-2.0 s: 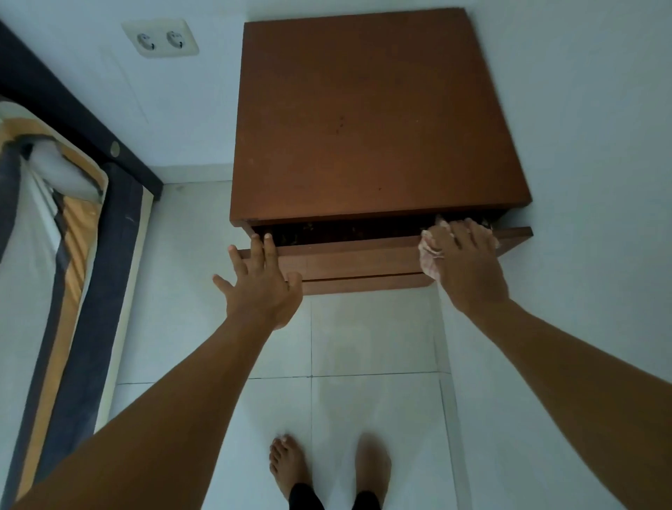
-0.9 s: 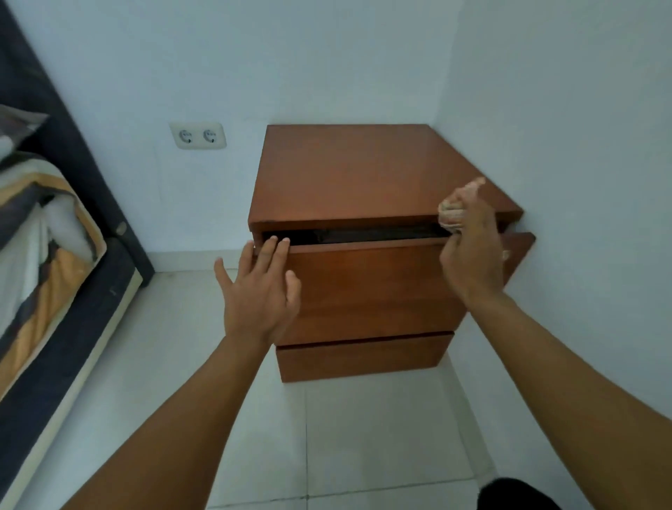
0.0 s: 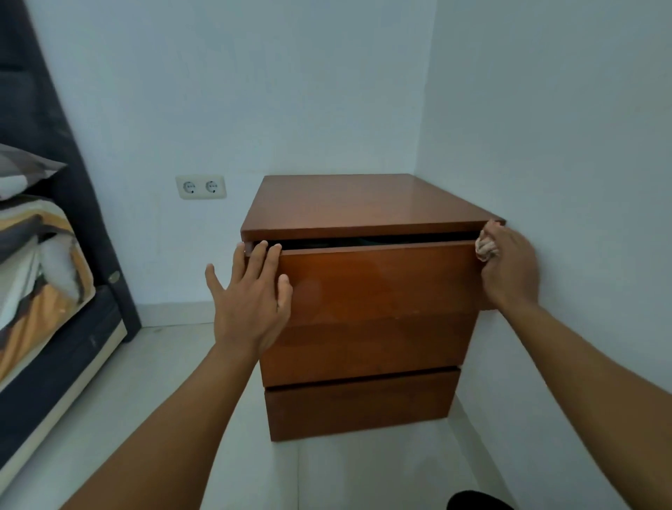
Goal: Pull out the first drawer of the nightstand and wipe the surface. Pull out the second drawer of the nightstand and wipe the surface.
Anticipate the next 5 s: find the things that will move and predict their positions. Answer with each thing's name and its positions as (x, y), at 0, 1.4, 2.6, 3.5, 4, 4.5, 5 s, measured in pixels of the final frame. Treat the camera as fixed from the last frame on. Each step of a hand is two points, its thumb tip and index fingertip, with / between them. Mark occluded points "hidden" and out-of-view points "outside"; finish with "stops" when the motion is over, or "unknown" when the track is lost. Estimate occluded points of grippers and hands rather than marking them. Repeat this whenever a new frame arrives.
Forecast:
pink and white striped cloth: (487, 245) (329, 290) (403, 337) (378, 326) (378, 343) (395, 368) (343, 315)
wooden drawer with lock: (378, 284) (397, 279) (382, 281) (371, 270) stops
left hand: (284, 275)/(273, 247) (291, 278)/(276, 250) (294, 326)/(271, 285) (273, 326)/(258, 299) (279, 330)/(259, 304) (274, 323)/(259, 307) (262, 340)/(255, 320)
right hand: (501, 252)/(490, 235) (325, 312)/(316, 279) (397, 336)/(397, 281) (376, 330)/(379, 292) (372, 331)/(379, 302) (371, 334)/(376, 300) (340, 295)/(336, 285)

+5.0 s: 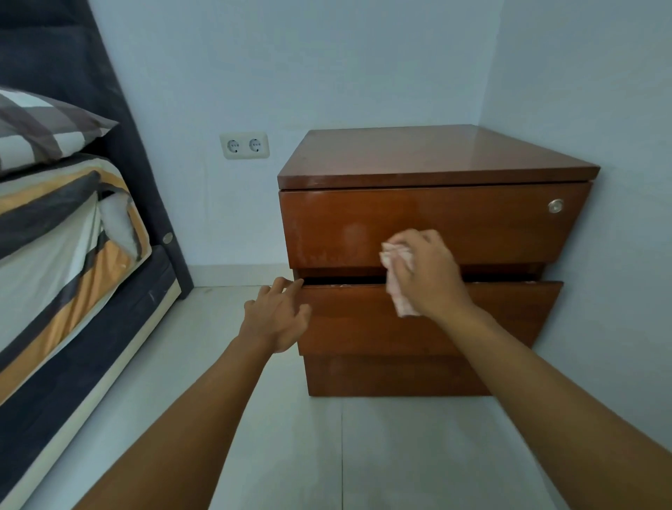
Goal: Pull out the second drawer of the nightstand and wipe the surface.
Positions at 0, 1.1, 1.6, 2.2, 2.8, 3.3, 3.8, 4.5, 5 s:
pink and white striped cloth: (398, 276) (494, 286) (554, 276) (437, 279) (540, 275) (400, 298) (536, 312) (473, 319) (500, 331)
left hand: (309, 298)/(300, 278) (327, 296)/(307, 276) (336, 301)/(311, 280) (341, 302)/(312, 282) (338, 304)/(312, 281) (339, 314)/(312, 283) (345, 315)/(317, 280) (344, 316)/(316, 283) (346, 321)/(318, 282)
right hand: (396, 252)/(391, 242) (498, 287)/(495, 282) (556, 292)/(561, 289) (442, 302)/(426, 278) (540, 292)/(538, 271) (392, 327)/(394, 294) (519, 323)/(548, 298) (474, 345)/(471, 312) (513, 328)/(506, 324)

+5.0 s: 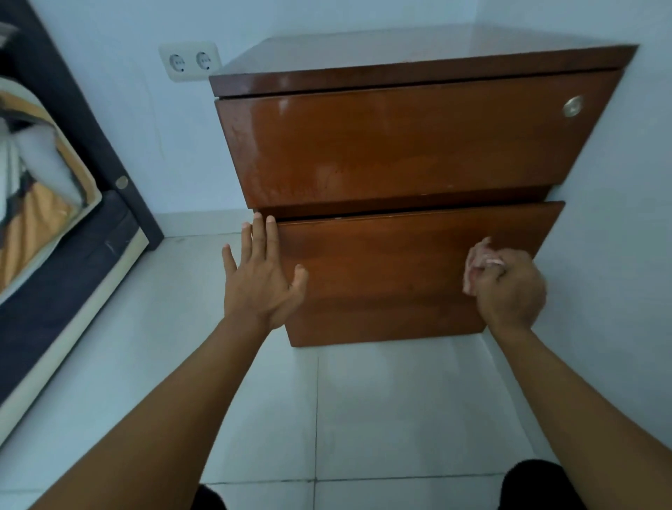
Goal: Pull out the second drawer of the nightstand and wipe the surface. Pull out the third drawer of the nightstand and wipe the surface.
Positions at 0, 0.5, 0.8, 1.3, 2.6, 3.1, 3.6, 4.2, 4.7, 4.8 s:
pink and white striped cloth: (480, 265) (427, 296) (415, 313) (405, 325) (313, 315) (453, 308) (485, 301) (396, 307) (400, 302) (343, 308)
plain wooden drawer: (407, 256) (400, 246) (391, 245) stops
left hand: (303, 260)/(270, 216) (309, 287)/(286, 252) (299, 309)/(283, 290) (312, 311)/(291, 291) (296, 318)/(292, 311) (302, 326)/(290, 304) (300, 328)/(287, 300) (304, 330)/(288, 304) stops
right hand: (494, 261)/(488, 258) (418, 276)/(438, 236) (407, 297)/(417, 275) (392, 306)/(403, 287) (325, 329)/(322, 306) (462, 322)/(470, 296) (500, 300)/(506, 296) (405, 311)/(399, 298) (413, 297)/(415, 286) (352, 311)/(346, 293)

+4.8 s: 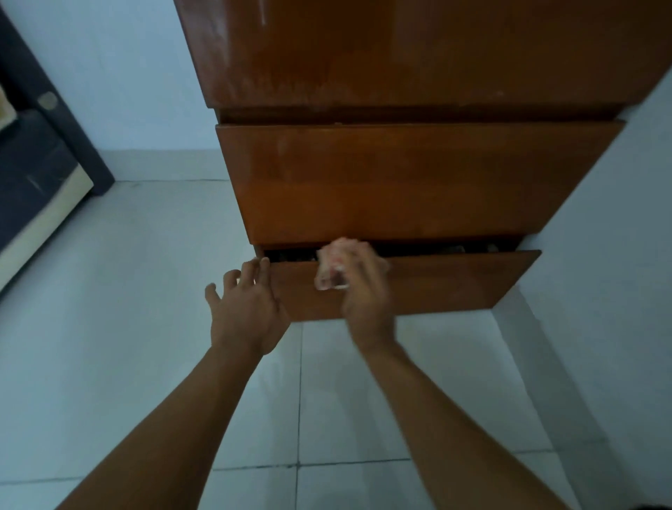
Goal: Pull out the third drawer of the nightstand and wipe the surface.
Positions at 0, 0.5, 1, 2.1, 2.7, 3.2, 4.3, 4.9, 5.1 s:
pink and white striped cloth: (338, 263) (416, 277) (444, 278) (435, 324) (411, 339) (409, 325) hidden hidden hidden
plain wooden drawer: (397, 286) (385, 288) (388, 287) (391, 286) (388, 285) (379, 272) (379, 287) stops
left hand: (282, 292)/(264, 260) (280, 306)/(263, 265) (283, 304)/(265, 265) (284, 303)/(267, 268) (308, 318)/(282, 273) (310, 302)/(284, 257) unknown
right hand: (350, 268)/(343, 245) (403, 293)/(420, 265) (424, 299)/(441, 272) (445, 275)/(454, 306) (409, 307)/(432, 263) (393, 297)/(412, 265) unknown

